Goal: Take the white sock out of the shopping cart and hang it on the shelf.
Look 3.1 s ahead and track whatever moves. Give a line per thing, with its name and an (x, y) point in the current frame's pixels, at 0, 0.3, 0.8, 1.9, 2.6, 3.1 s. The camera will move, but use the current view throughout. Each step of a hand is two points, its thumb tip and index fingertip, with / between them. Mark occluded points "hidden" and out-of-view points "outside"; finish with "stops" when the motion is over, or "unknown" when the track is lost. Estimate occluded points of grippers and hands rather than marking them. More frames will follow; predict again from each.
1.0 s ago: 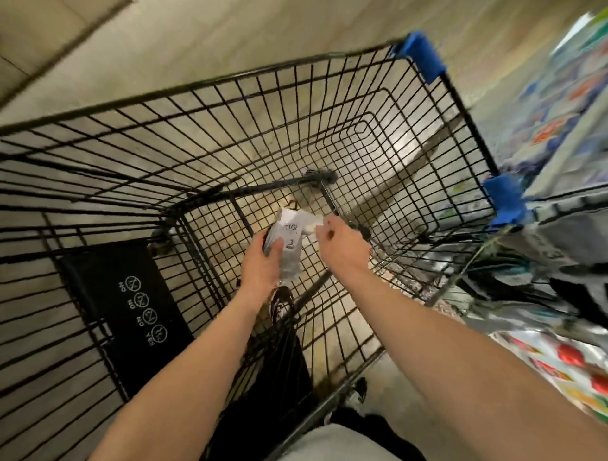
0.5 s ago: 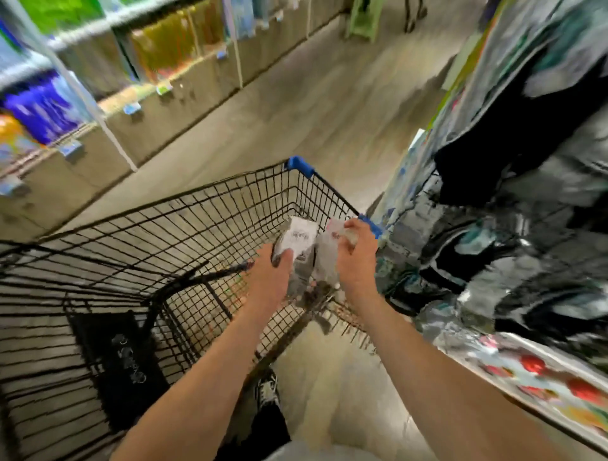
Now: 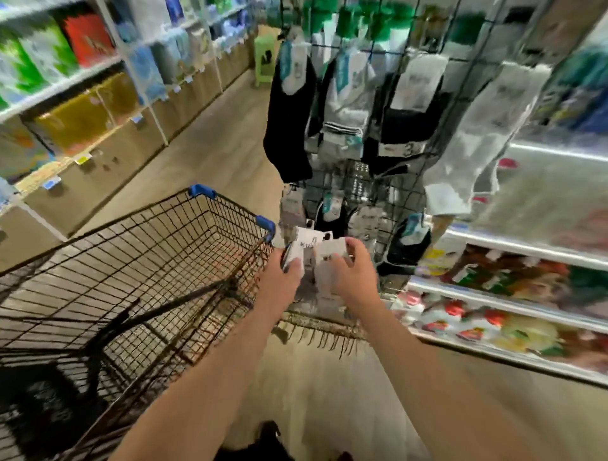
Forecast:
gray-white sock pack with white label: (304, 261) (349, 287) (367, 305) (372, 301) (379, 306) (384, 300)
gray-white sock pack with white label: (329, 271) (371, 300) (385, 313) (388, 296) hidden hidden
left hand: (296, 260)/(291, 254) (344, 283)/(340, 278) (362, 299)/(357, 288) (367, 292)/(366, 281) (375, 297)/(377, 290) (378, 290)/(378, 277)
right hand: (336, 254)/(341, 237) (379, 288)/(380, 275) (397, 307)/(400, 298) (395, 283)/(397, 275) (389, 299)/(389, 292) (398, 291)/(398, 283)

